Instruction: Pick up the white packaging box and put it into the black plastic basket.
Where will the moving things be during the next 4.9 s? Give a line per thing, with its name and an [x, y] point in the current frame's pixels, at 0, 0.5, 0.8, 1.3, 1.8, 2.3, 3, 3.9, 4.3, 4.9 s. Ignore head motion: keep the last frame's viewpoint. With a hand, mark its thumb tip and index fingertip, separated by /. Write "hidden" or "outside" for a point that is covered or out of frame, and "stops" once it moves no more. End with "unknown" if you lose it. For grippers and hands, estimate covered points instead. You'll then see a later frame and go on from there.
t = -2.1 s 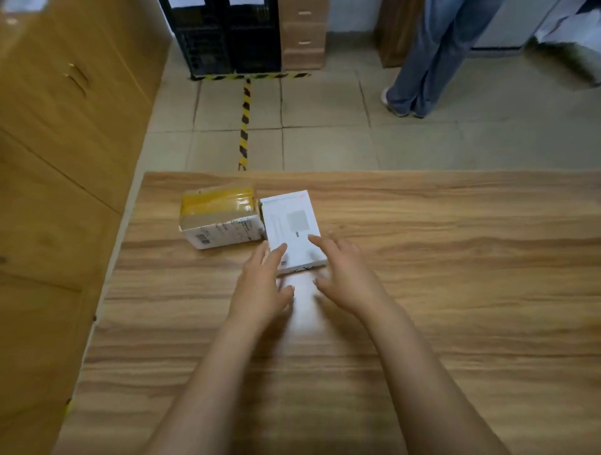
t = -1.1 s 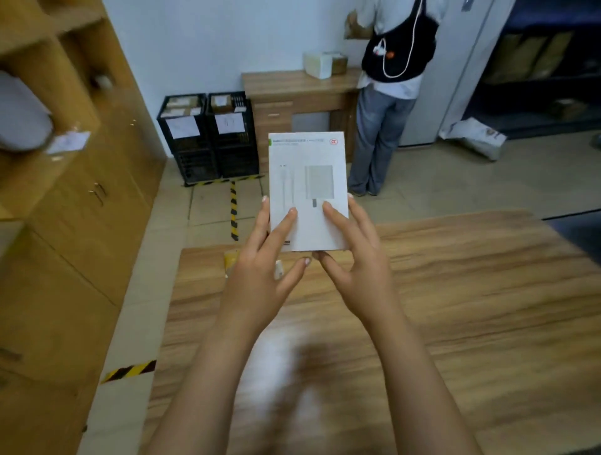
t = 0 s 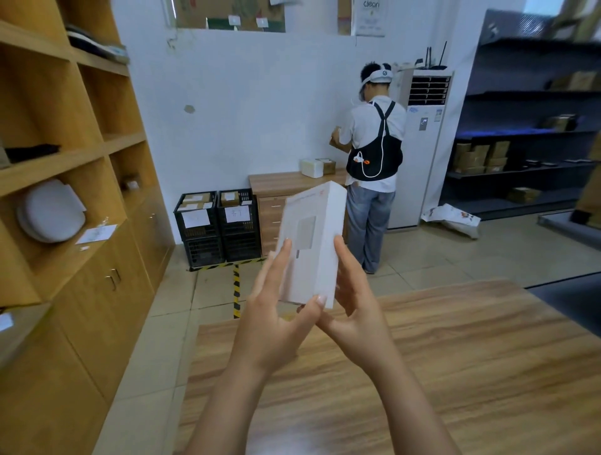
white packaging box: [310, 244] [316, 239] [323, 237] [325, 231] [328, 228] [335, 234] [355, 242] [403, 294] [378, 316] hidden
left hand: [324, 296]/[291, 234] [312, 290]/[301, 238] [301, 284]/[294, 234] [327, 297]/[293, 226] [321, 297]/[301, 228] [328, 304]/[307, 233] [347, 315]/[326, 242] [429, 338]/[392, 288] [416, 401]/[394, 345] unknown
right hand: [304, 306]/[334, 241] [308, 300]/[313, 251] [319, 298]/[329, 244] [331, 292]/[335, 241] [339, 289]/[341, 236] [346, 297]/[349, 244] [366, 310]/[369, 255] [426, 331]/[414, 292] [422, 381]/[414, 333] unknown

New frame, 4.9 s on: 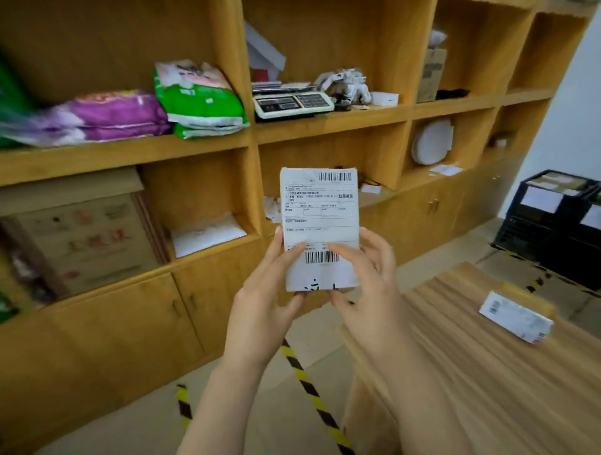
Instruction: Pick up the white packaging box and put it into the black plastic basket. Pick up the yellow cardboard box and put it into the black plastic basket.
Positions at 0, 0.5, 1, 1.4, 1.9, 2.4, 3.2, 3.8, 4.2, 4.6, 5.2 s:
white packaging box: [320, 229] [84, 231] outside outside outside outside outside outside outside stops
left hand: [309, 296]/[306, 242] [62, 299]/[32, 248] outside outside outside outside outside outside outside outside unknown
right hand: [331, 291]/[328, 246] [95, 286]/[71, 244] outside outside outside outside outside outside outside outside unknown

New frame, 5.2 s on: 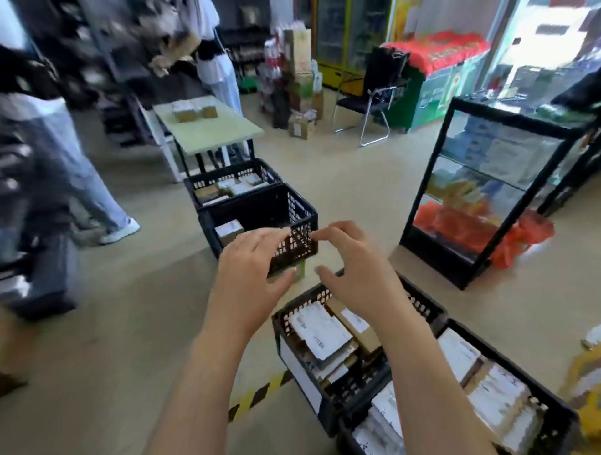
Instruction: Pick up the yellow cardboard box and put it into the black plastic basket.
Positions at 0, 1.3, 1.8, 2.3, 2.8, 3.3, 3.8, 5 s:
left hand: [292, 268]/[288, 226] outside outside unknown
right hand: [319, 266]/[309, 233] outside outside unknown

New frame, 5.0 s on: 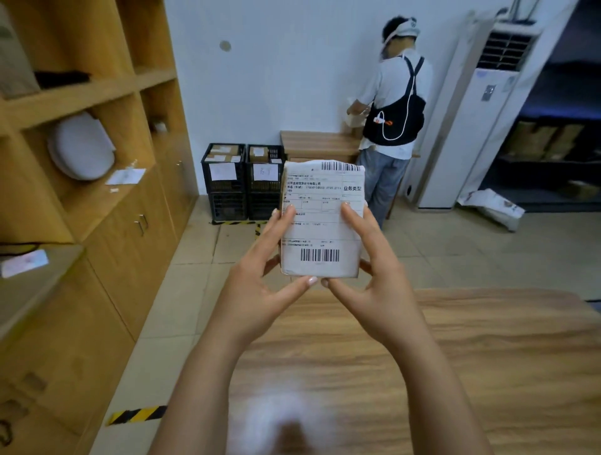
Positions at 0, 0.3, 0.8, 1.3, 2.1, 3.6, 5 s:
yellow-taped cardboard box: [322, 220] [322, 214] [324, 212] [304, 230] [350, 256] hidden hidden
left hand: [314, 281]/[293, 207] [309, 281]/[288, 198] [315, 281]/[289, 194] [296, 300]/[269, 229] [380, 335]/[344, 262] unknown
right hand: [323, 276]/[344, 208] [320, 276]/[343, 201] [323, 278]/[367, 193] [327, 293]/[321, 254] [398, 324]/[415, 270] unknown

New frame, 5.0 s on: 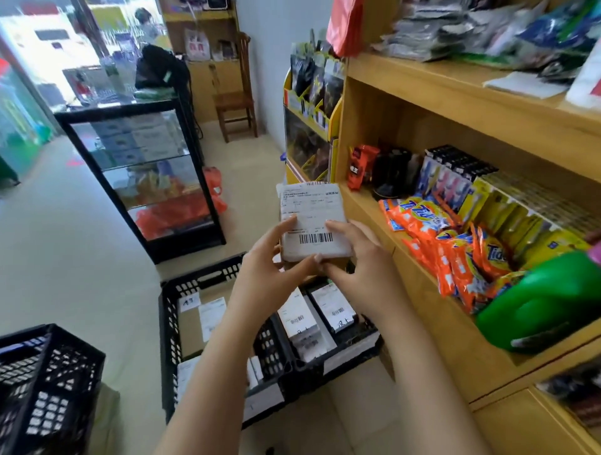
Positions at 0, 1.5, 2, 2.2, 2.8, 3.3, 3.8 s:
yellow-taped cardboard box: [314, 221] [320, 279] [320, 282] [320, 283] [324, 282] [322, 280] [320, 276]
left hand: [321, 258]/[298, 216] [325, 289]/[308, 277] [323, 293]/[308, 280] [325, 294]/[309, 282] [319, 289]/[306, 274] [322, 293]/[301, 280] [320, 291]/[303, 280]
right hand: [319, 259]/[325, 219] [330, 295]/[322, 276] [330, 300]/[322, 278] [331, 300]/[321, 279] [330, 303]/[329, 275] [338, 290]/[327, 270] [338, 286]/[324, 266]

